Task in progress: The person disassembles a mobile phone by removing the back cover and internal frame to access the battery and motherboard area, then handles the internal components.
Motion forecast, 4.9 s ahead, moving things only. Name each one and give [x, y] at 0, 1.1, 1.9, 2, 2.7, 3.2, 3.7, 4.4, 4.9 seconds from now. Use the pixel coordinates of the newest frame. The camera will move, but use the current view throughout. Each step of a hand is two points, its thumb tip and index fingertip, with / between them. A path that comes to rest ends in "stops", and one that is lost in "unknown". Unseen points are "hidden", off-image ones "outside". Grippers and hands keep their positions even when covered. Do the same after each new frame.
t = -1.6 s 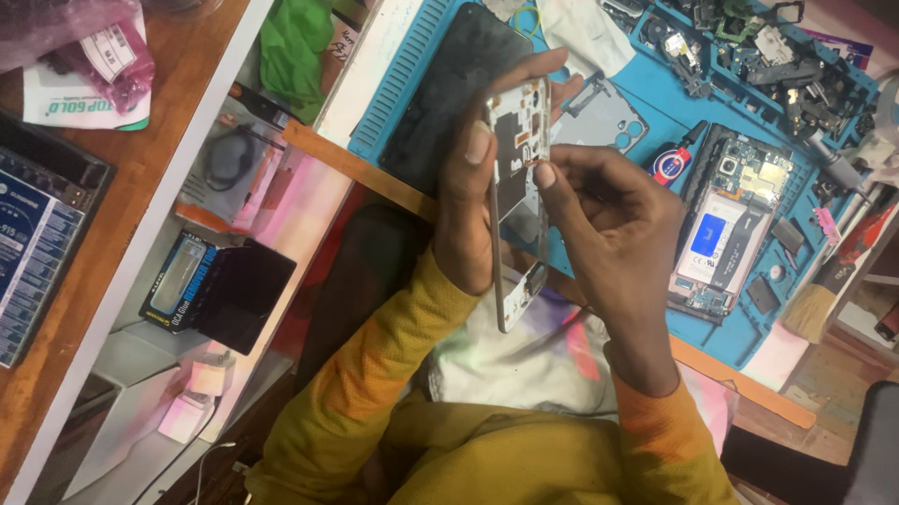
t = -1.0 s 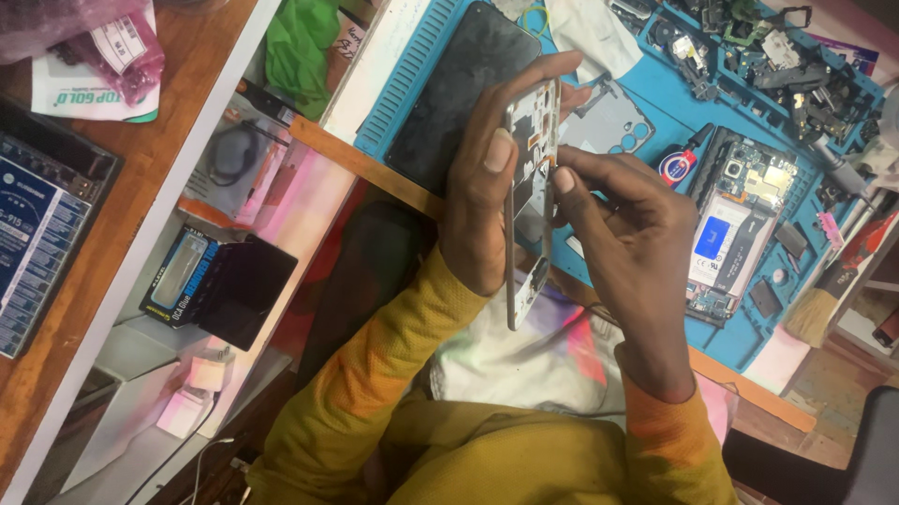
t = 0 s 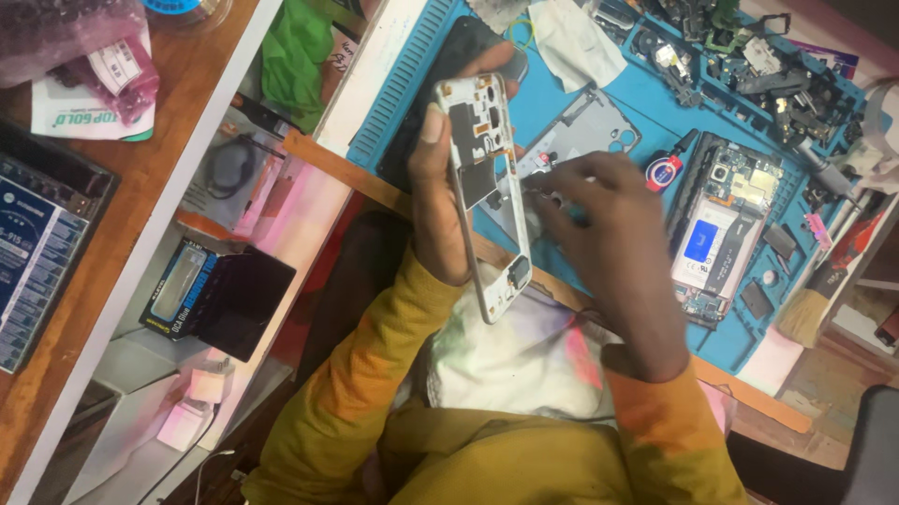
silver phone midframe: [486, 196] [526, 221] [542, 224] [540, 224] [537, 228] [544, 232] stops
tiny phone side button with flex cable: hidden [583, 194] [571, 190] [568, 195] [558, 192] [567, 204] [567, 205] [566, 207] [571, 200]
left hand: [423, 116]/[492, 70] [483, 144]/[548, 101] [507, 162]/[568, 111] [507, 164]/[569, 109] [505, 174]/[560, 123] [498, 158]/[573, 115] [507, 138]/[585, 114] [509, 155]/[573, 121] [512, 157]/[570, 117]
right hand: [541, 198]/[541, 176] [592, 219]/[586, 190] [584, 213]/[589, 186] [581, 213]/[589, 182] [565, 208]/[577, 185] [570, 224]/[578, 193] [580, 227]/[578, 206] [576, 221]/[578, 191] [570, 217]/[583, 181]

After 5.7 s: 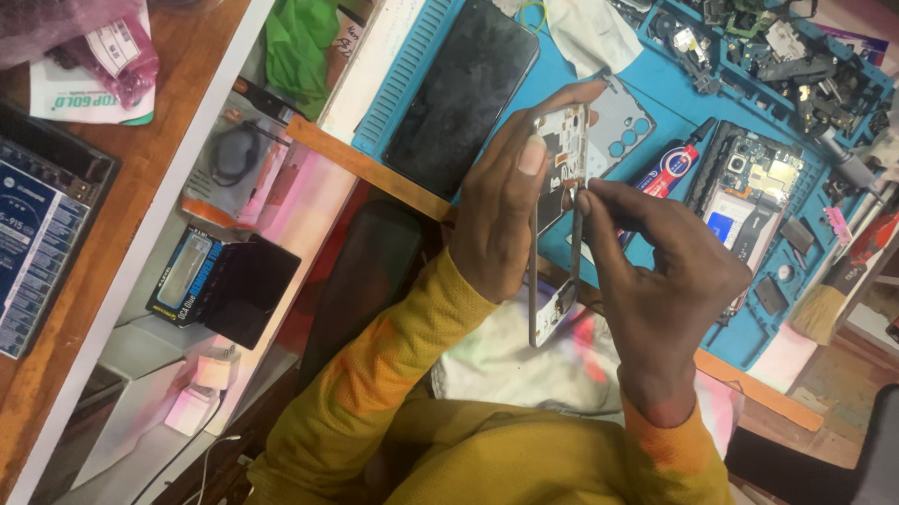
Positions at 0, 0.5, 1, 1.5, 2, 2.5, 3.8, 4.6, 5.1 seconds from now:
silver phone midframe: [558, 223] [555, 224] [562, 230] [558, 232] [559, 230] [566, 231] [576, 232] [632, 211] [641, 237]
left hand: [523, 146]/[577, 101] [508, 141]/[579, 117] [510, 140]/[581, 119] [514, 142]/[580, 120] [513, 141]/[582, 120] [536, 161]/[581, 115] [555, 179]/[599, 128] [632, 224]/[648, 168] [622, 227]/[640, 168]
right hand: [589, 192]/[604, 183] [586, 199]/[608, 156] [598, 200]/[595, 181] [588, 208]/[586, 187] [590, 206]/[588, 184] [585, 209]/[603, 181] [598, 212]/[605, 193] [659, 196]/[667, 178] [650, 219]/[663, 211]

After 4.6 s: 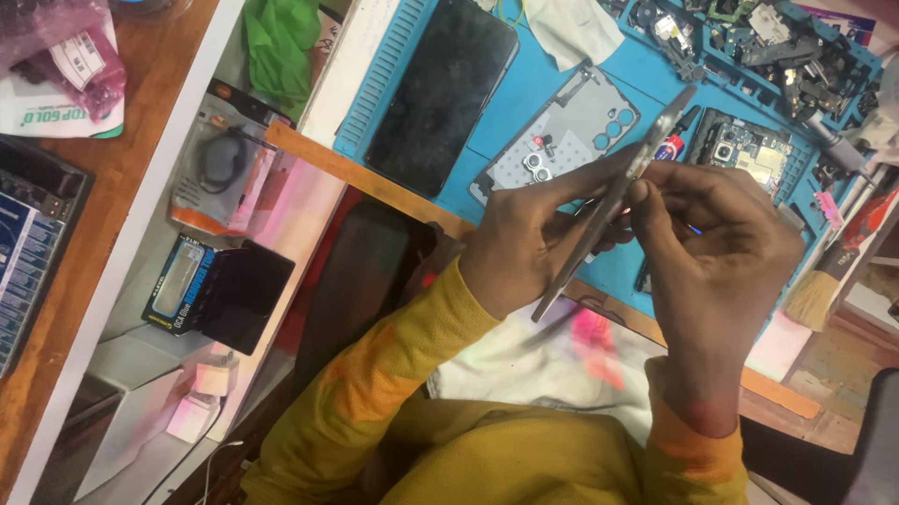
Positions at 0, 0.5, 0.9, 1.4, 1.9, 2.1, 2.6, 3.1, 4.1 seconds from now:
silver phone midframe: [615, 201] [626, 226] [597, 210] [570, 200] [563, 198] [561, 199] [568, 205] [569, 206] [566, 213]
tiny phone side button with flex cable: hidden hidden hidden hidden [641, 203] [647, 200] [617, 204] [616, 180] [606, 183]
left hand: [615, 213]/[631, 156] [605, 217]/[622, 156] [611, 215]/[616, 153] [599, 197]/[603, 168] [589, 189]/[597, 144] [591, 187]/[595, 146] [594, 194]/[597, 157] [596, 194]/[586, 160] [599, 197]/[590, 171]
right hand: [641, 184]/[648, 165] [634, 208]/[647, 200] [624, 199]/[635, 177] [639, 199]/[680, 139] [647, 208]/[667, 177] [639, 211]/[655, 184] [627, 209]/[646, 193] [620, 207]/[640, 176] [611, 200]/[631, 170]

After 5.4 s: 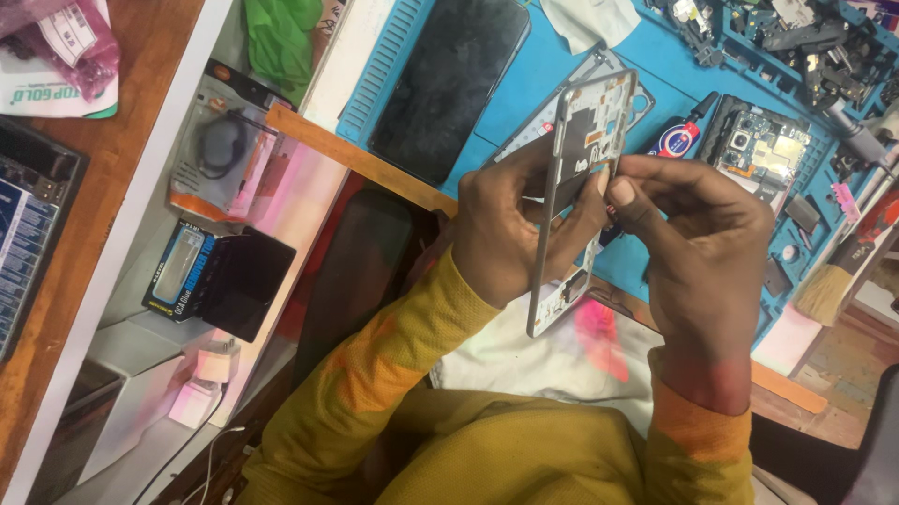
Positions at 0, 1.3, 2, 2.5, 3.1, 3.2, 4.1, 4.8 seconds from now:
silver phone midframe: [580, 199] [582, 203] [581, 201] [581, 202] [593, 203] [597, 202] [602, 196] [619, 212]
left hand: [608, 184]/[600, 155] [603, 186]/[608, 161] [600, 187]/[606, 160] [598, 183]/[606, 157] [607, 195]/[621, 175] [611, 197]/[624, 180] [612, 202]/[625, 183] [616, 218]/[632, 191]
right hand: [616, 191]/[627, 163] [613, 186]/[628, 161] [622, 182]/[636, 153] [624, 180]/[636, 151] [633, 184]/[648, 163] [641, 188]/[654, 161] [641, 189]/[663, 151] [650, 201]/[668, 183]

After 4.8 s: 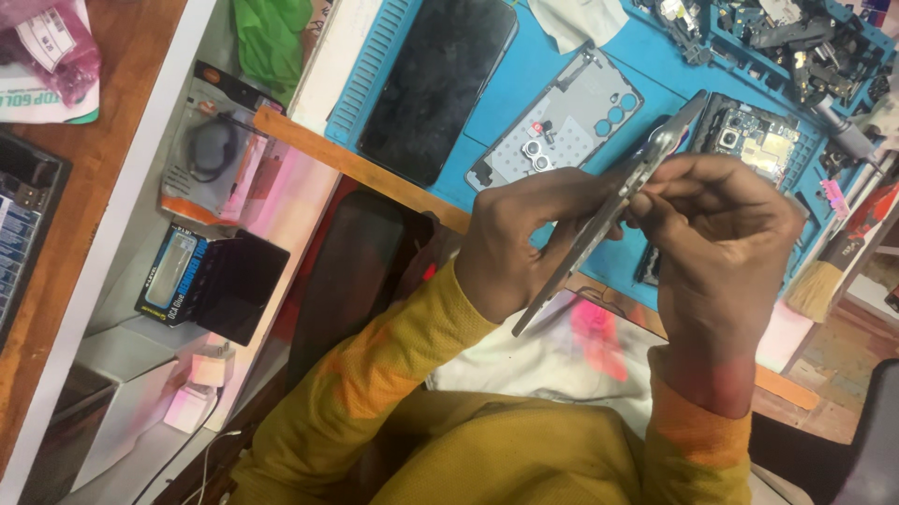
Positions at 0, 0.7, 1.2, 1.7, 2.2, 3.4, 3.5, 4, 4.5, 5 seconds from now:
silver phone midframe: [611, 209] [616, 211] [597, 211] [599, 206] [598, 209] [605, 215] [608, 216] [593, 213] [601, 225] [671, 234]
left hand: [607, 215]/[623, 187] [607, 209]/[635, 172] [611, 217]/[627, 195] [603, 201]/[619, 176] [604, 212]/[619, 168] [607, 215]/[625, 173] [611, 218]/[634, 169] [600, 216]/[624, 174] [613, 223]/[632, 200] [694, 227]/[719, 196]
right hand: [642, 197]/[659, 179] [660, 194]/[664, 187] [648, 193]/[656, 183] [634, 198]/[651, 173] [625, 204]/[647, 170] [650, 197]/[653, 188] [650, 198]/[652, 191] [643, 195]/[646, 183] [648, 201]/[655, 192] [725, 231]/[732, 199]

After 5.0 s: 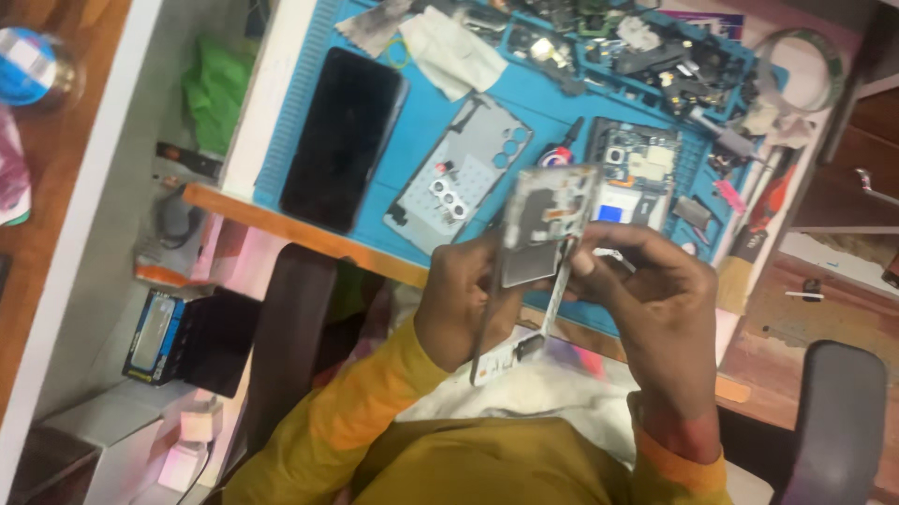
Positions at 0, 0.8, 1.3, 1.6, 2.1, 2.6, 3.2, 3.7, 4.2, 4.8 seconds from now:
silver phone midframe: [531, 269] [591, 266] [705, 236] [632, 198] [609, 214] [605, 216] [637, 222] [664, 241] [679, 278] [653, 262]
open phone body with battery and motherboard: [628, 196] [628, 196] [628, 196] [628, 196] [628, 196] [599, 219] [631, 225] [664, 228] [683, 262] [661, 247]
left hand: [540, 263]/[558, 234] [578, 230]/[587, 201] [683, 230]/[712, 142] [609, 170]/[629, 128] [583, 206]/[597, 181] [582, 305]/[611, 215] [627, 287]/[630, 163] [644, 205]/[641, 176] [630, 247]/[640, 237] [626, 240]/[628, 210]
right hand: [578, 261]/[583, 232] [642, 314]/[647, 274] [659, 322]/[744, 253] [587, 219]/[714, 146] [619, 211]/[670, 164] [651, 162]/[664, 145] [699, 173]/[692, 152] [736, 235]/[700, 209] [732, 279]/[692, 266] [703, 264]/[676, 245]

